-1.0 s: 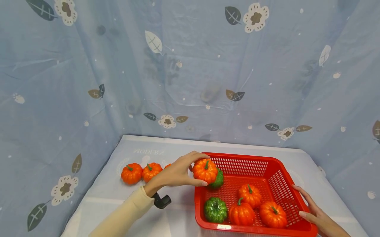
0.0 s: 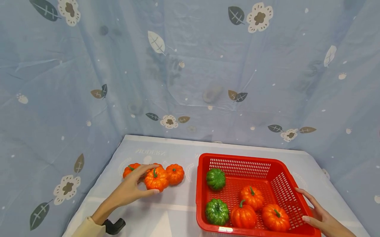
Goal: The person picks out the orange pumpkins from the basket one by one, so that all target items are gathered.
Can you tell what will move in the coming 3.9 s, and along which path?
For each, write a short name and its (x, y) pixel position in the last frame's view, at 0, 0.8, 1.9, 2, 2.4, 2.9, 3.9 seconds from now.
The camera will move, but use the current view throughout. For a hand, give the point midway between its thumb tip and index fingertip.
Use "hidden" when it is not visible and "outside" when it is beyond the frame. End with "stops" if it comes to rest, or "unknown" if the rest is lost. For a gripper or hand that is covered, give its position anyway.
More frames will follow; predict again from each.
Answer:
orange pumpkin: (156, 180) (130, 191) (120, 195) stops
left hand: (157, 179) (130, 191) (120, 187) (121, 183) (140, 170) (181, 168) (243, 175)

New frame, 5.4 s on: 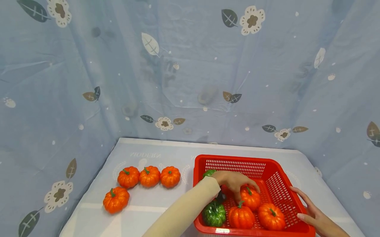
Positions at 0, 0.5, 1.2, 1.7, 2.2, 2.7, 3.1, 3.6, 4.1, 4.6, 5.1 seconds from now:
orange pumpkin: (249, 197) (247, 191) (237, 174) (225, 172) (213, 172) (192, 173) (172, 178) (150, 189) (144, 196) (141, 198) (142, 198)
left hand: (249, 200) (248, 192) (239, 177) (227, 174) (215, 173) (193, 174) (172, 180) (149, 190) (144, 196) (142, 198) (160, 187)

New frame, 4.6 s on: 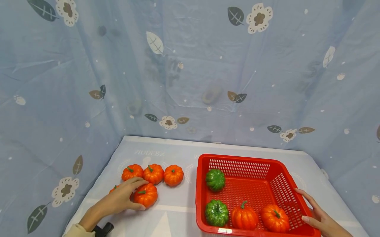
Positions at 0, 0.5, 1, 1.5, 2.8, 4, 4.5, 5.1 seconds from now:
orange pumpkin: (244, 218) (244, 218) (244, 218) (244, 218) (249, 217) (250, 182) (232, 178) (202, 176)
left hand: (146, 195) (163, 185) (205, 181) (237, 185) (252, 215) (253, 184) (235, 179) (204, 177)

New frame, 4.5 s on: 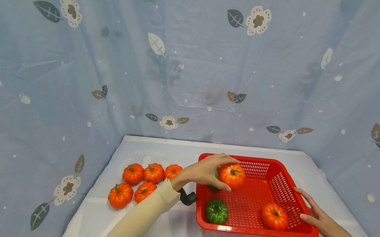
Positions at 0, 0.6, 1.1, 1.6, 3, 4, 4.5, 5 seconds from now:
orange pumpkin: (232, 176) (203, 174) (182, 181) (171, 187) (170, 193) stops
left hand: (235, 177) (204, 175) (183, 181) (172, 188) (183, 175) (255, 185) (275, 209) (276, 221)

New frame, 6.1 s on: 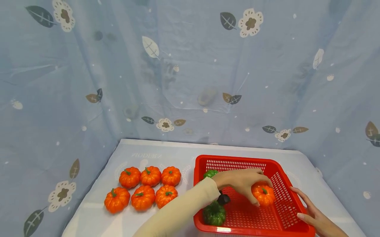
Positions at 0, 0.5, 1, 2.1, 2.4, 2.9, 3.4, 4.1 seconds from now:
orange pumpkin: (262, 194) (251, 186) (229, 183) (173, 187) (158, 192) (128, 208) (107, 226) (104, 226)
left hand: (264, 199) (253, 189) (232, 187) (175, 188) (159, 193) (129, 208) (107, 224) (103, 226)

